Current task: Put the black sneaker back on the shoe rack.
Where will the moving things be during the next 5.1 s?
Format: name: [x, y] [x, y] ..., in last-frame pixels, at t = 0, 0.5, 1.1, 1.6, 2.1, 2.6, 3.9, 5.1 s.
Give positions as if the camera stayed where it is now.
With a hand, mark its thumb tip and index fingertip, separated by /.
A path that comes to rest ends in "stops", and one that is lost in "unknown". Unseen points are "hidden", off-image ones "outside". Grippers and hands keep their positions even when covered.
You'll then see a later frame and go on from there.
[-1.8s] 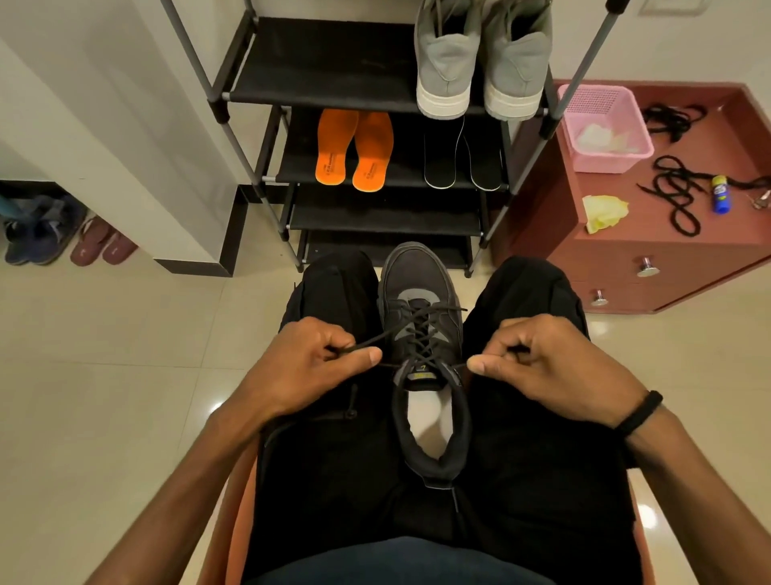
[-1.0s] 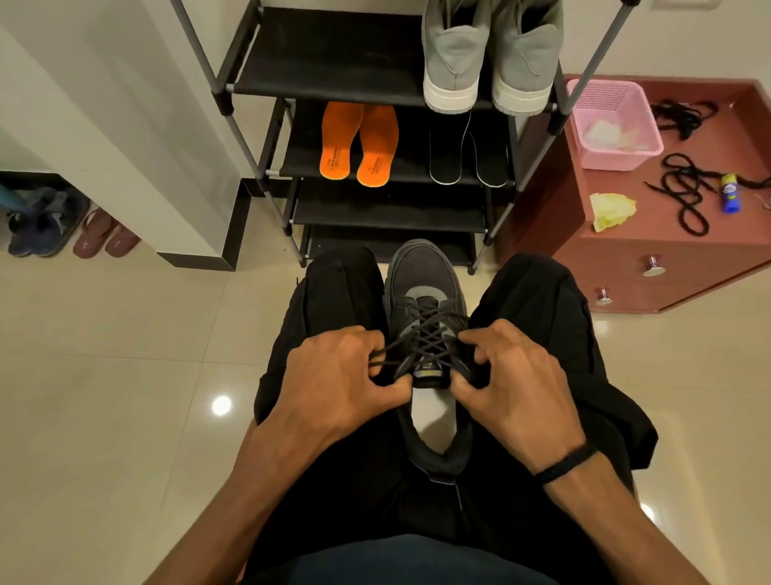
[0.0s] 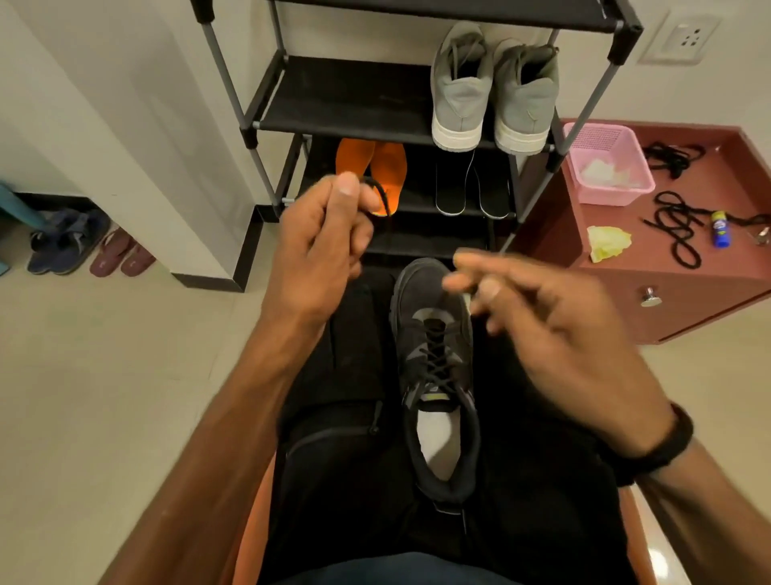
black and grey sneaker: [435, 374] [443, 385] [444, 401] [445, 393] [435, 370] [438, 366] [449, 370] [435, 368]
left hand: [347, 182]/[379, 210] outside outside [444, 367]/[465, 388] [450, 436]/[455, 430] [423, 402]/[434, 386] [441, 377]/[448, 368] [418, 396]/[417, 384]
right hand: [483, 291]/[459, 254] [552, 120]/[553, 79] [571, 45]/[543, 25] [589, 143]/[604, 117] [463, 416]/[448, 401] [426, 445]/[418, 450] [408, 473]/[435, 466] [389, 445]/[412, 429]

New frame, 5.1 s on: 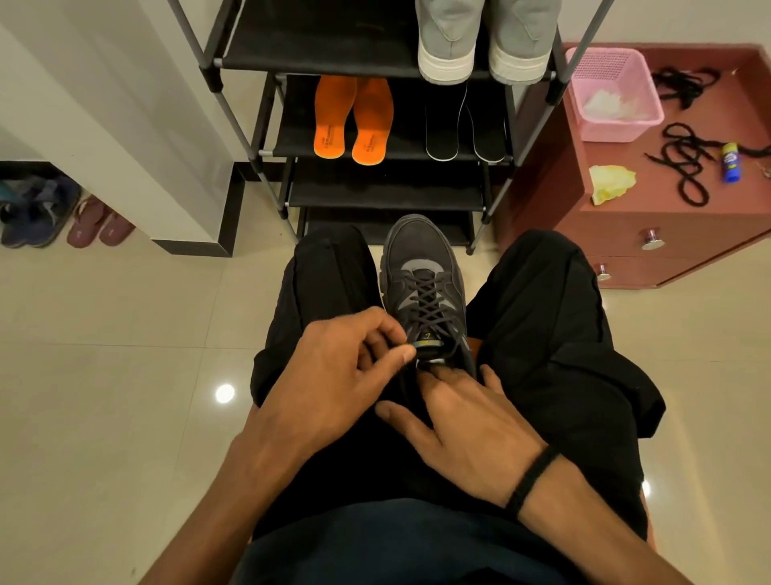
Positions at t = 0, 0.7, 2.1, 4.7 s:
black and grey sneaker: [428, 323] [426, 328] [374, 29] [374, 31]
left hand: [410, 352]/[409, 341] [419, 340]/[396, 320] [422, 184]/[399, 99] [352, 270]/[347, 269]
right hand: [382, 403]/[406, 385] [423, 447]/[406, 386] [416, 152]/[379, 103] [360, 264]/[374, 265]

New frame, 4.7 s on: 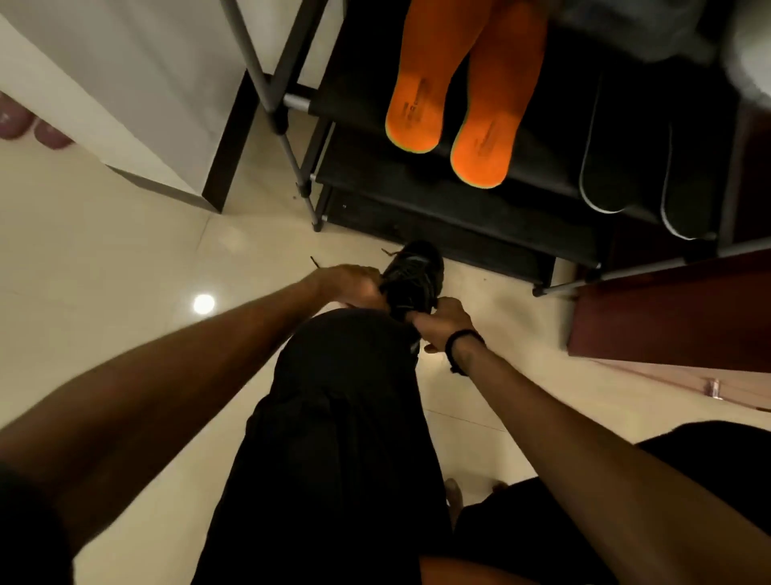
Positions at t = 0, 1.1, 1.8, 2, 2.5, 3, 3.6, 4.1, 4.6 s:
black and grey sneaker: [412, 283] outside outside outside outside outside outside hidden hidden
left hand: [391, 322]/[383, 315] outside outside outside outside outside unknown
right hand: [403, 312]/[422, 311] outside outside outside outside outside unknown

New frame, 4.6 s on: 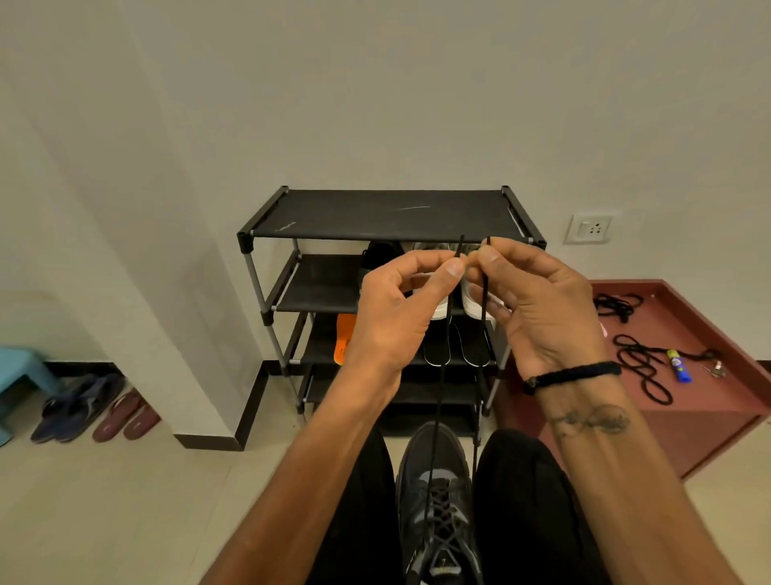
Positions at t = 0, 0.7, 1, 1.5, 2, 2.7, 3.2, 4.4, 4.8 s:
black and grey sneaker: [438, 525] [440, 527] [441, 537] [439, 547] [428, 523] [442, 543] [438, 541] [446, 540] [447, 532]
left hand: [455, 267]/[461, 259] [470, 260]/[475, 253] [454, 266]/[455, 255] [418, 441]/[431, 431] outside [434, 531]/[444, 501] [442, 584]/[450, 548] outside/[437, 572] [446, 563]/[447, 549]
right hand: [482, 258]/[483, 245] [478, 237]/[477, 229] [482, 340]/[453, 355] [493, 447]/[482, 465] [417, 539]/[412, 554] outside [465, 561]/[460, 541] [477, 579]/[472, 555] outside/[458, 542]

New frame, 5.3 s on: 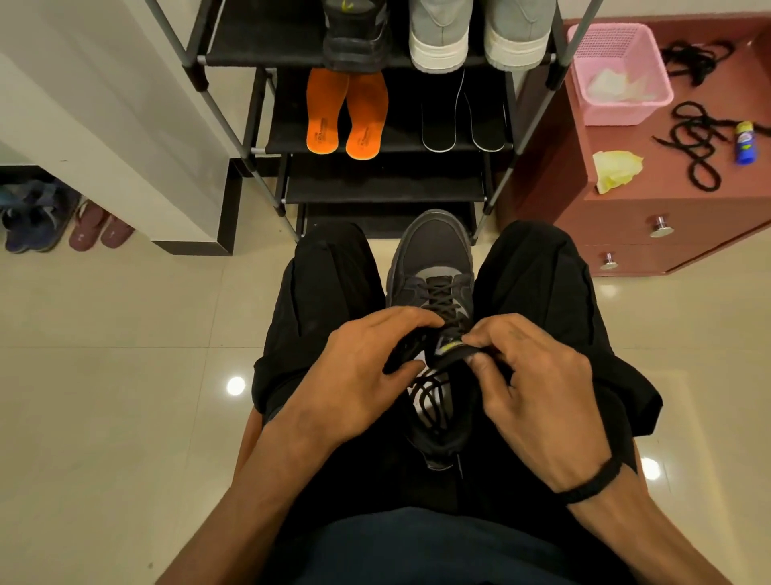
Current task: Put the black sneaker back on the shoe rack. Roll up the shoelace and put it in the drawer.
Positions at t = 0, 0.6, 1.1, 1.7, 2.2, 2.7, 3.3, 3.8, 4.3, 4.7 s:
black and grey sneaker: [436, 335] [429, 331] [433, 335] [429, 327] [410, 227] [263, 18] [264, 16] outside outside outside
left hand: [422, 367]/[440, 318] [467, 472]/[447, 430] [436, 455]/[450, 420] [432, 431]/[446, 414] [408, 325]/[429, 312] [264, 133]/[270, 112] [228, 2]/outside [253, 11]/outside [442, 41]/[448, 15] [604, 137]/[618, 120]
right hand: [476, 357]/[469, 350] [443, 354]/[444, 325] [437, 452]/[427, 397] [426, 453]/[434, 397] [426, 342]/[420, 312] [292, 142]/[286, 107] [254, 9]/outside [272, 4]/outside [459, 30]/[463, 43] [627, 133]/[623, 146]

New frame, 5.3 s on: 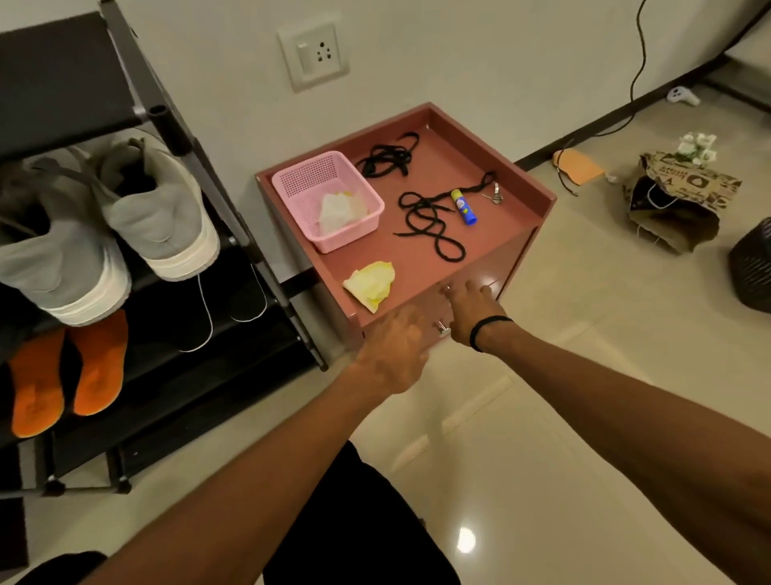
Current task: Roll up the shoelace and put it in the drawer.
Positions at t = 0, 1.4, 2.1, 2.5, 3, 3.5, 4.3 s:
reddish-brown drawer: [448, 296] [473, 317] [493, 341] [488, 348] stops
blue and yellow glue stick: [464, 206] [464, 206] [464, 206] [464, 206] [462, 199] [509, 280] [497, 327]
small metal keys: [495, 194] [495, 194] [495, 194] [495, 194] [488, 200] [521, 268] [522, 309]
left hand: [427, 347]/[422, 316] [423, 396]/[430, 366] [480, 395]/[468, 386] [468, 228]/[453, 256] [471, 209]/[452, 210] [516, 293]/[511, 311] [495, 341]/[496, 344]
right hand: [452, 326]/[452, 293] [500, 361]/[498, 359] [531, 412]/[543, 403] [510, 219]/[515, 216] [505, 187]/[498, 192] [532, 264]/[527, 263] [537, 311]/[531, 312]

